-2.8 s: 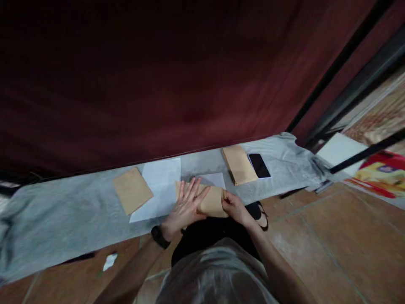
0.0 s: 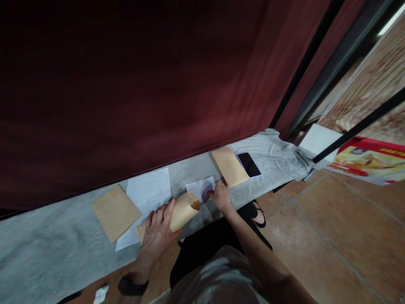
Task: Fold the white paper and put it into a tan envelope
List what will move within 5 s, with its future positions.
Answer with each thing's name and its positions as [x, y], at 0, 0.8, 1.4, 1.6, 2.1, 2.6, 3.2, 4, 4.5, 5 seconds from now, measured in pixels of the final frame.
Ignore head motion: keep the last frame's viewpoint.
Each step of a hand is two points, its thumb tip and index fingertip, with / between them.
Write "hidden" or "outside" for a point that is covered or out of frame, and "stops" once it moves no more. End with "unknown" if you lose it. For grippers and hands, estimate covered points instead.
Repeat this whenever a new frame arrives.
tan envelope: [171, 218] [176, 211] [191, 208] [196, 210] [199, 209] [203, 183] [203, 187] [200, 189] stops
small folded white paper: [201, 189] [214, 194] [216, 195] [217, 197] [222, 195] hidden hidden hidden hidden hidden
left hand: [178, 224]/[173, 201] [184, 217]/[177, 196] [199, 217]/[196, 192] [203, 219]/[203, 192] [208, 218]/[208, 192] [194, 202]/[182, 194] [199, 202]/[196, 202] [209, 177]/[209, 168] [206, 211]/[208, 197] [202, 219]/[207, 210]
right hand: [212, 191]/[213, 186] [229, 193]/[223, 192] [221, 199]/[218, 205] [216, 203]/[216, 212] [224, 202]/[225, 200] [225, 196]/[225, 196] [223, 201]/[221, 194] [211, 212]/[205, 200] [211, 213]/[206, 202] [206, 197]/[201, 189]

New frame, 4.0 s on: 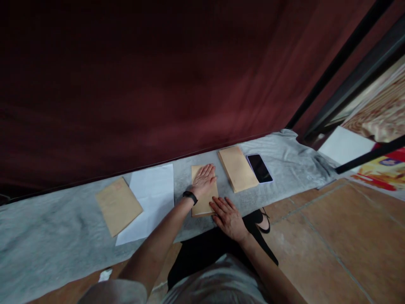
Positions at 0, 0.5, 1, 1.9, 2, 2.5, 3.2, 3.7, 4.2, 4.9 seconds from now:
tan envelope: [205, 190] [205, 187] [204, 189] [203, 189] [204, 189] [204, 190] [209, 182] [204, 188] stops
left hand: [215, 178]/[216, 168] [210, 215]/[212, 199] [205, 223]/[210, 214] [205, 212]/[208, 212] [204, 212]/[207, 212] [197, 211]/[194, 200] [209, 204]/[205, 197] [204, 210]/[200, 200] [213, 192]/[213, 181] [214, 186]/[217, 176]
right hand: [215, 217]/[209, 203] [215, 218]/[210, 205] [210, 200]/[206, 191] [213, 228]/[206, 215] [211, 230]/[205, 216] [213, 224]/[210, 213] [217, 202]/[218, 209] [217, 216]/[213, 209] [213, 221]/[211, 206] [214, 220]/[211, 205]

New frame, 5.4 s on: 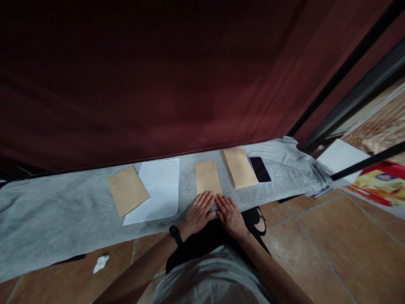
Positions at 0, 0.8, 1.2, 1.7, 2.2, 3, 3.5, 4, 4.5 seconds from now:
tan envelope: [208, 182] [208, 183] [206, 170] [208, 180] [212, 178] stops
left hand: [214, 213]/[215, 198] [213, 204]/[215, 201] [211, 187]/[213, 187] [210, 196]/[210, 193] [211, 196]/[210, 196] [221, 186]/[223, 177] [218, 176]/[220, 168] [209, 206]/[210, 194] unknown
right hand: [218, 212]/[215, 199] [225, 203]/[221, 197] [222, 195]/[219, 188] [218, 209]/[209, 196] [219, 208]/[211, 197] [214, 212]/[210, 202] [213, 211]/[210, 199] [214, 212]/[211, 199] [211, 205]/[213, 195]

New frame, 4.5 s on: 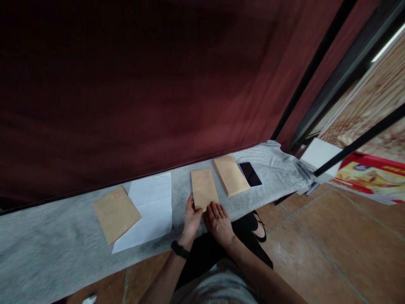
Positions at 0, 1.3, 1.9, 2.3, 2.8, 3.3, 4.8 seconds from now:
tan envelope: [204, 189] [232, 173] stops
right hand: [207, 217]/[207, 207] [244, 184]/[246, 182] [245, 186]/[246, 183] [245, 185]/[245, 182] [245, 186]/[248, 183] [244, 197]/[244, 189] [211, 212]/[207, 203]

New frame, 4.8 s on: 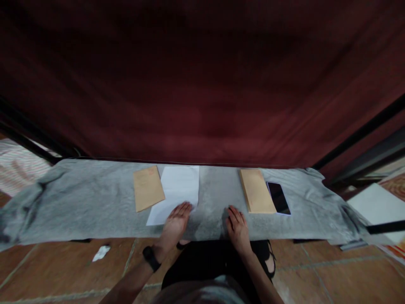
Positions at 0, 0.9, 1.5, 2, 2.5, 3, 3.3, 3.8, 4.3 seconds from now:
white paper sheet: [177, 194] [219, 200] [219, 198] [222, 180] [227, 175] [215, 214] [215, 214] [215, 212] [214, 208]
left hand: [184, 219]/[194, 208] [218, 201]/[220, 191] [209, 183]/[206, 179] [216, 172]/[215, 170] [203, 174]/[201, 172] [188, 218]/[198, 221] [214, 211]/[221, 203] [189, 213]/[201, 209] [195, 215]/[200, 211]
right hand: [228, 220]/[227, 209] [221, 212]/[222, 200] [222, 214]/[225, 201] [241, 193]/[247, 184] [253, 187]/[252, 183] [235, 235]/[226, 223] [235, 232]/[224, 222] [236, 232]/[226, 224] [235, 222]/[232, 217]

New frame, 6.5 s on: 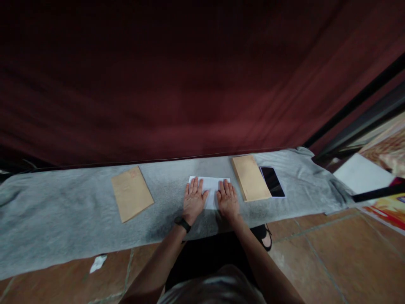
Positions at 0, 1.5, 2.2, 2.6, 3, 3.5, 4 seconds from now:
left hand: [207, 192]/[202, 181] [194, 190]/[191, 180] [215, 226]/[216, 207] [210, 224]/[211, 209] [215, 199]/[218, 189] [195, 224]/[206, 211] [196, 227]/[209, 217]
right hand: [219, 194]/[221, 183] [224, 180]/[224, 182] [226, 206]/[227, 205] [228, 212]/[228, 201] [217, 218]/[215, 205] [217, 218]/[216, 204] [223, 230]/[217, 211]

